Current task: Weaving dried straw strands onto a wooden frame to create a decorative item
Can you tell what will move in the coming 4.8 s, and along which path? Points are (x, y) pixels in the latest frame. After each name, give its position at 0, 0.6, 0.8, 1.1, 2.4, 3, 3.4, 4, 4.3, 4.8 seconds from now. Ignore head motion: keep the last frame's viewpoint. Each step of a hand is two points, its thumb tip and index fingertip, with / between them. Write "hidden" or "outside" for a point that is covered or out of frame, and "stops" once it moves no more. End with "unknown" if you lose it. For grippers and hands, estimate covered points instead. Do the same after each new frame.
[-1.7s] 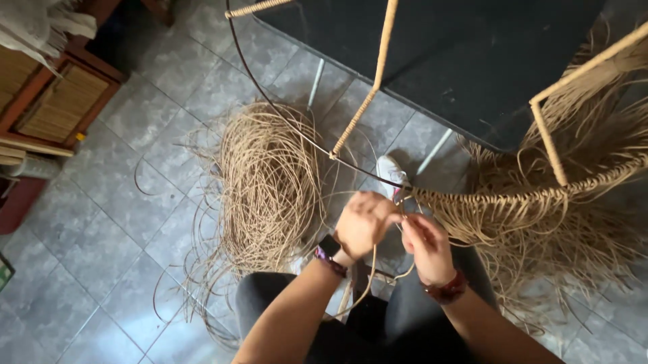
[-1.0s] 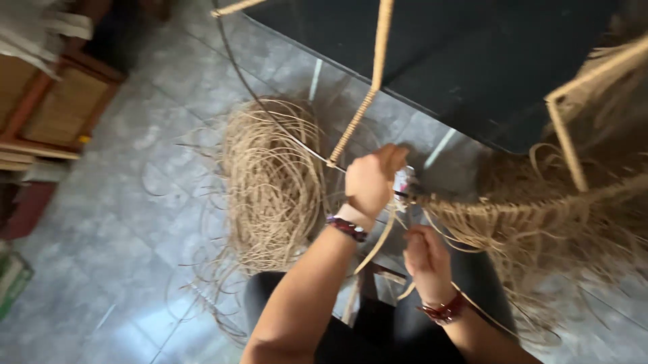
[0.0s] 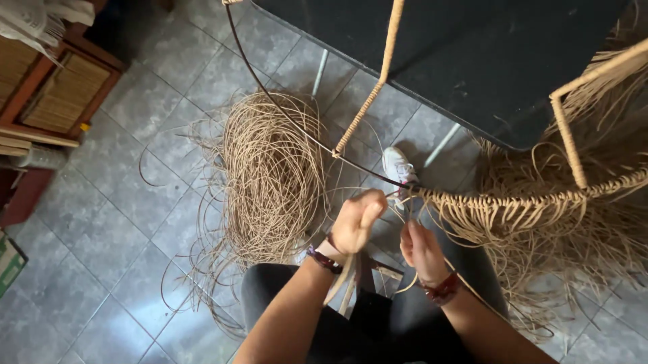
tan straw strand: (397, 214) (437, 235) (420, 226) (432, 251) (433, 249) (436, 236) hidden hidden hidden hidden
bunch of straw fringe: (486, 220) (486, 220) (486, 220) (486, 220) (486, 220) (497, 258) (575, 320) (486, 253) (488, 223) (488, 223)
left hand: (375, 199)/(382, 212) (408, 203)/(399, 204) (408, 201)/(401, 199) (399, 203)/(400, 189) (427, 195)/(424, 175) (458, 254)/(461, 245) (464, 260)/(472, 258) (483, 281)/(485, 280) (438, 273)/(447, 261) (279, 237)/(291, 232)
right hand: (412, 220)/(407, 247) (401, 244)/(407, 242) (428, 188)/(420, 183) (483, 169)/(482, 168) (460, 242)/(445, 240) (526, 289)/(492, 269) outside (632, 354)/(606, 334) (490, 303)/(485, 274) (321, 244)/(319, 225)

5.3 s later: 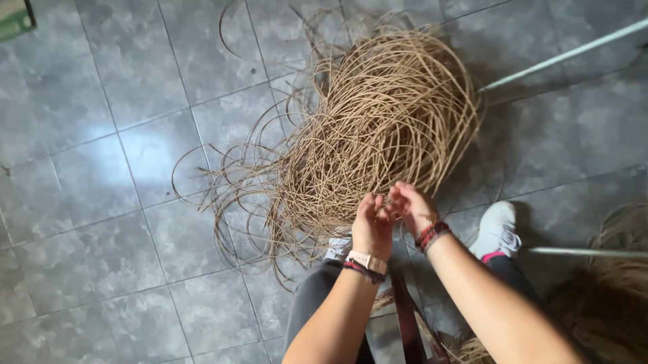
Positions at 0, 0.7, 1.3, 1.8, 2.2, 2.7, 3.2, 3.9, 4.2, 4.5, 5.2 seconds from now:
tan straw strand: hidden (403, 157) (434, 326) outside outside outside outside outside outside outside outside
left hand: (374, 197)/(374, 192) (382, 193)/(400, 202) outside outside outside outside outside outside outside outside outside
right hand: (400, 184)/(397, 182) (408, 162)/(403, 159) (470, 363)/(439, 348) outside outside outside outside outside outside outside outside

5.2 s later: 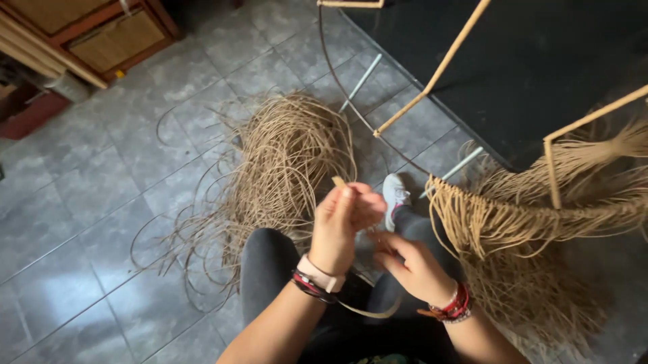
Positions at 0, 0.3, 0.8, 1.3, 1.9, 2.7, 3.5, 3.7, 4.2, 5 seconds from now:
tan straw strand: (377, 238) (395, 234) (396, 228) (399, 236) (397, 229) (393, 234) (393, 141) (397, 143) (406, 181) (421, 180)
left hand: (347, 188)/(366, 190) (321, 189)/(332, 201) (331, 238)/(319, 249) (336, 245)/(344, 222) (332, 239)/(328, 239) (332, 224)/(332, 221) (391, 185)/(397, 181) (393, 182)/(398, 173) (399, 196)/(401, 192) (426, 172)/(424, 171)
right hand: (377, 253)/(371, 247) (429, 246)/(430, 264) (441, 250)/(432, 254) (422, 246)/(417, 255) (447, 245)/(437, 254) (442, 249)/(428, 243) (433, 162)/(431, 154) (425, 152)/(426, 152) (416, 186)/(434, 161) (430, 185)/(433, 181)

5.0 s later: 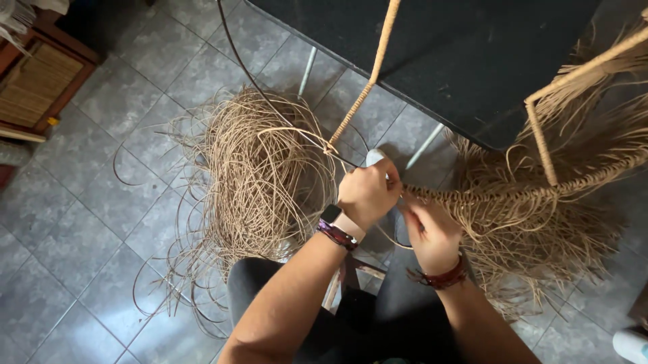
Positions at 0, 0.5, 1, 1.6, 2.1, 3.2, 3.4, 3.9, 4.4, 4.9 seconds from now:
tan straw strand: (390, 197) (384, 208) (386, 211) (385, 215) (386, 215) (383, 216) (384, 217) (388, 220) (392, 200) (389, 203)
left hand: (394, 183)/(391, 182) (380, 244)/(376, 246) (392, 243)/(390, 246) (392, 256)/(393, 268) (405, 271)/(393, 285) (386, 227)/(387, 243) (389, 236)/(391, 252) (392, 230)/(392, 209) (394, 169)/(389, 168) (396, 141)/(402, 164)
right hand: (400, 203)/(402, 200) (390, 214)/(389, 213) (393, 212)/(391, 214) (393, 207)/(385, 214) (393, 207)/(387, 215) (389, 205)/(384, 212) (393, 207)/(385, 214) (401, 212)/(390, 214) (401, 221)/(393, 218) (398, 223)/(389, 236)

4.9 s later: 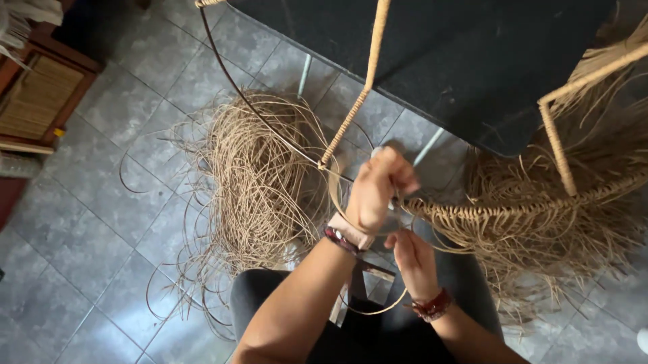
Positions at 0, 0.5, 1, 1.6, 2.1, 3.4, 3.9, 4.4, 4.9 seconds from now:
tan straw strand: (390, 217) (389, 222) (385, 217) (386, 222) (387, 228) hidden hidden (384, 244) (384, 244)
tan straw strand: hidden hidden hidden hidden hidden (286, 173) (247, 220) (260, 274) (296, 311)
left hand: (394, 155)/(401, 179) (361, 147)/(374, 182) (392, 230)/(386, 252) (394, 256)/(411, 255) (383, 251)/(390, 238) (242, 216)/(252, 208) (221, 212)/(233, 206) (258, 298)/(281, 305) (240, 273)/(253, 276)
right hand: (400, 235)/(392, 249) (397, 241)/(401, 261) (376, 261)/(379, 269) (387, 198)/(395, 190) (388, 237)/(385, 234) (282, 172)/(284, 168) (264, 223)/(257, 223) (283, 281)/(272, 279) (326, 312)/(334, 326)

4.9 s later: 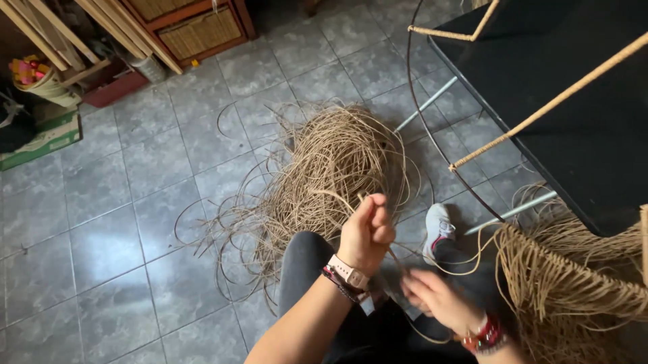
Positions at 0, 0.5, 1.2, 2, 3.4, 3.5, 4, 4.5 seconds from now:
tan straw strand: (393, 255) (427, 217) (428, 251) (447, 276) (464, 280) (461, 268) (482, 295) (475, 291)
left hand: (376, 198)/(386, 205) (410, 252)/(432, 256) (444, 262)/(441, 276) (460, 235)/(471, 247) (468, 244)/(475, 268) (451, 224)/(463, 244) (455, 292)/(447, 293) (483, 313)/(475, 283)
right hand: (406, 275)/(406, 290) (445, 239)/(437, 255) (461, 246)/(443, 253) (449, 291)/(446, 302) (465, 299)/(450, 313) (478, 299)/(465, 311) (507, 309)/(501, 312) (489, 306)/(493, 315)

